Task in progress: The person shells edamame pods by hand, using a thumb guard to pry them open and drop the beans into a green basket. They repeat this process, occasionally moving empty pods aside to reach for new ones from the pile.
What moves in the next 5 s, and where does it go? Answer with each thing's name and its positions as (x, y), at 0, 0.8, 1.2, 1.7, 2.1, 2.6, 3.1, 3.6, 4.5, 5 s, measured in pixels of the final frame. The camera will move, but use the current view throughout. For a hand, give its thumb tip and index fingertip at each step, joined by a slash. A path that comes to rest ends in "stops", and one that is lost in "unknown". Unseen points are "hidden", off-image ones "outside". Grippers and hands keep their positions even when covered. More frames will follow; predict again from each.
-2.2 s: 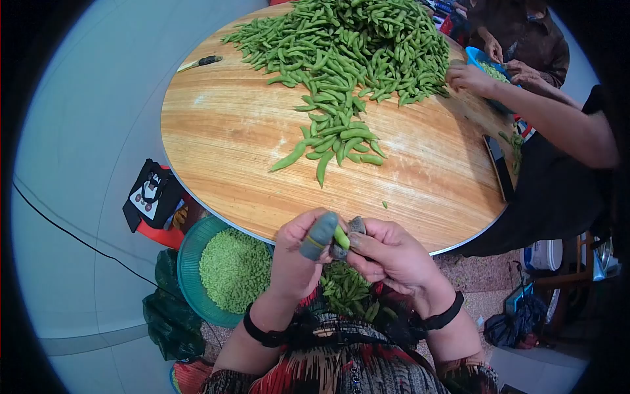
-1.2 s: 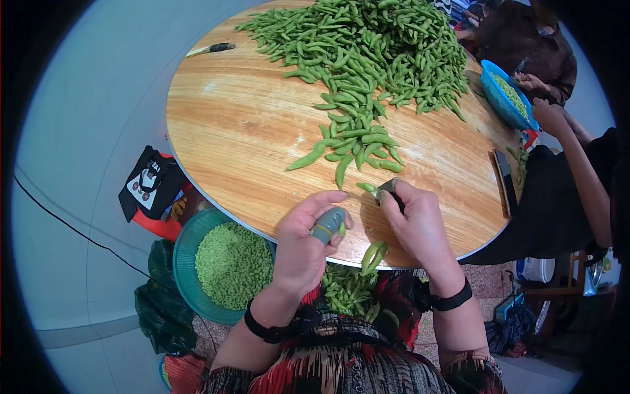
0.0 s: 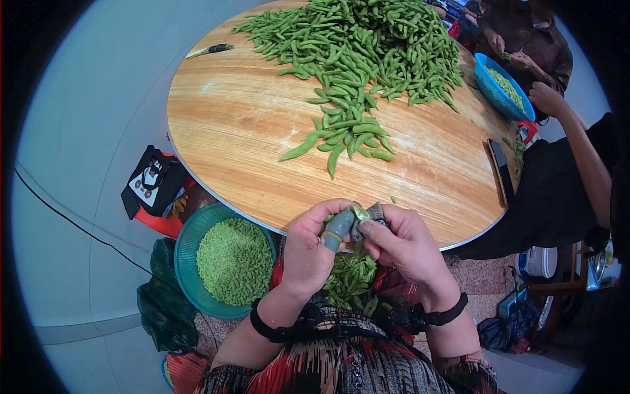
green edamame pod: (360, 214) (318, 223) hidden hidden hidden hidden hidden hidden hidden hidden
long green edamame pod: (300, 149) (300, 149) (300, 149) (310, 143) (348, 210) (360, 224) (345, 178) (375, 214) (365, 211) hidden
green edamame pod: (334, 159) (334, 159) (334, 159) (334, 159) (334, 159) (334, 159) (334, 159) (334, 159) (334, 171) (344, 213)
left hand: (348, 224)/(351, 209) (294, 196)/(322, 184) (290, 234)/(306, 211) (265, 228)/(264, 211) (342, 193)/(350, 196) (362, 207)/(365, 215) (352, 174)/(348, 156) (371, 214)/(370, 170) (289, 192)/(298, 183) (333, 208)/(340, 197)
right hand: (362, 227)/(370, 243) (324, 229)/(338, 222) (346, 234)/(350, 227) (331, 152)/(331, 145) (371, 215)/(369, 236) (375, 227)/(369, 239) (359, 181)/(364, 186) (379, 191)/(374, 182) (350, 173)/(355, 164) (363, 218)/(358, 240)

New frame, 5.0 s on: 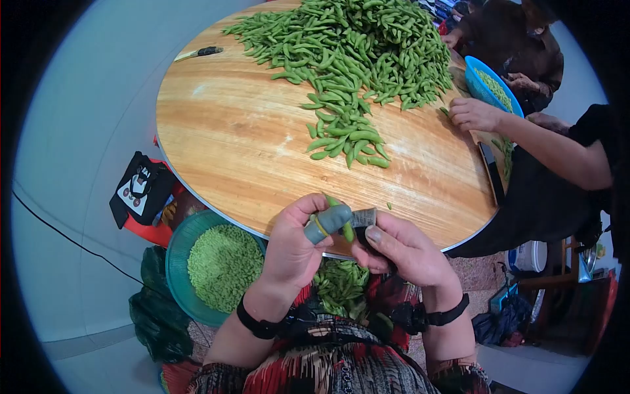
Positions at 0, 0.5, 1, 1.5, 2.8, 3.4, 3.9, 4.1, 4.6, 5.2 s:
green edamame pod: (345, 223) (361, 239) (358, 203) (372, 200) hidden hidden hidden hidden hidden hidden
green edamame pod: (378, 162) (378, 162) (378, 162) (378, 162) (368, 190) (376, 199) (369, 224) (367, 230) (360, 218) hidden
short green edamame pod: hidden hidden hidden hidden (371, 155) (371, 155) (371, 155) (371, 155) (371, 155) (379, 200)
left hand: (335, 219)/(342, 208) (358, 222)/(357, 226) (362, 197)/(360, 181) (365, 216)/(364, 173) (346, 215)/(357, 190) (375, 222)/(376, 194) (360, 222)/(364, 212) (361, 226)/(365, 216) (348, 216)/(355, 201) (366, 218)/(370, 195)
right hand: (366, 228)/(361, 250) (374, 238)/(371, 256) (374, 205)/(374, 214) (381, 180)/(374, 177) (384, 195)/(389, 208) (384, 200)/(386, 207) (391, 228)/(386, 248) (381, 230)/(374, 241) (371, 210)/(366, 222) (387, 209)/(387, 214)

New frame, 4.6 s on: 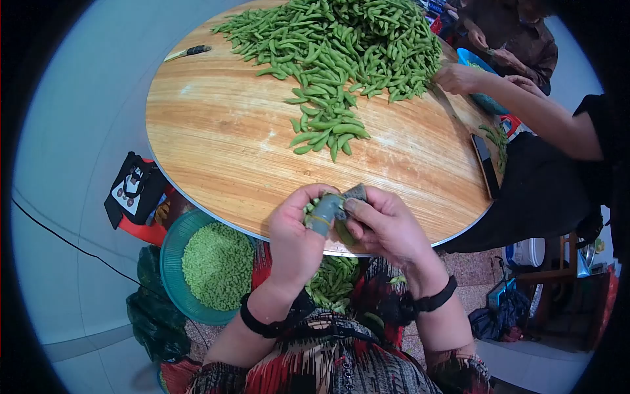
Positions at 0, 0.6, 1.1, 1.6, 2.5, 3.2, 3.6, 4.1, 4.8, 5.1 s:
short green edamame pod: (346, 148) (357, 192) (359, 225) (375, 234) hidden hidden hidden hidden hidden hidden
green edamame pod: (343, 140) (343, 140) (343, 140) (343, 140) (349, 166) (353, 239) (357, 239) (356, 209) (362, 220) (359, 235)
left hand: (328, 210)/(335, 194) (347, 212)/(351, 188) (346, 215)/(344, 210) (362, 240)/(361, 220) (355, 243)/(364, 222) (344, 220)/(340, 220) (351, 229)/(359, 226) (349, 227)/(346, 189) (349, 228)/(363, 204) (327, 211)/(325, 190)
right hand: (351, 204)/(347, 216) (369, 202)/(370, 208) (375, 223)/(370, 244) (378, 229)/(371, 238) (358, 165)/(359, 156) (372, 235)/(370, 257) (365, 235)/(357, 249) (363, 191)/(362, 196) (364, 204)/(362, 202) (359, 206)/(357, 197)

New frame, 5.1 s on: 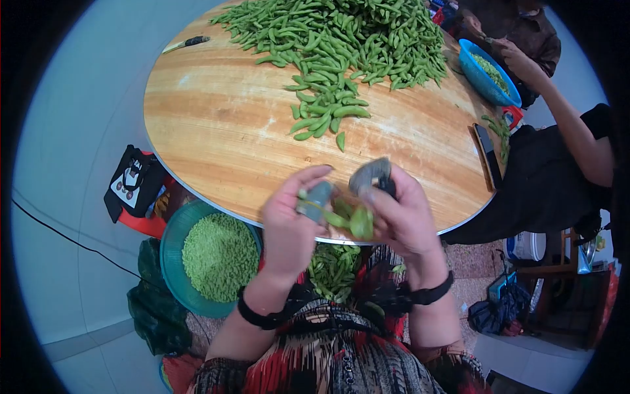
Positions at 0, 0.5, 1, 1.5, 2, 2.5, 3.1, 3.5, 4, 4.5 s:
green edamame pod: (361, 221) (355, 270) (358, 265) hidden hidden hidden hidden hidden hidden hidden
curved green edamame pod: (351, 111) (351, 111) (351, 111) (350, 110) (374, 141) (353, 207) (363, 211) (346, 163) (335, 146) (326, 153)
empty edamame shell: (342, 209) (342, 209) (342, 209) (342, 209) (363, 267) hidden hidden hidden hidden hidden
left hand: (328, 197)/(326, 175) (185, 248)/(186, 236) (332, 308)/(331, 307) (327, 305)/(334, 304) (320, 251)/(369, 226) (354, 212)/(363, 200) (373, 207)/(362, 207) (360, 167)/(361, 166) (334, 158)/(340, 145) (316, 155)/(331, 144)
right hand: (361, 191)/(359, 182) (348, 265)/(349, 240) (361, 248)/(359, 242) (366, 117)/(370, 113) (382, 158)/(394, 152) (391, 193)/(382, 195) (380, 218)/(369, 231) (363, 180)/(359, 195) (342, 189)/(351, 184) (339, 176)/(340, 191)

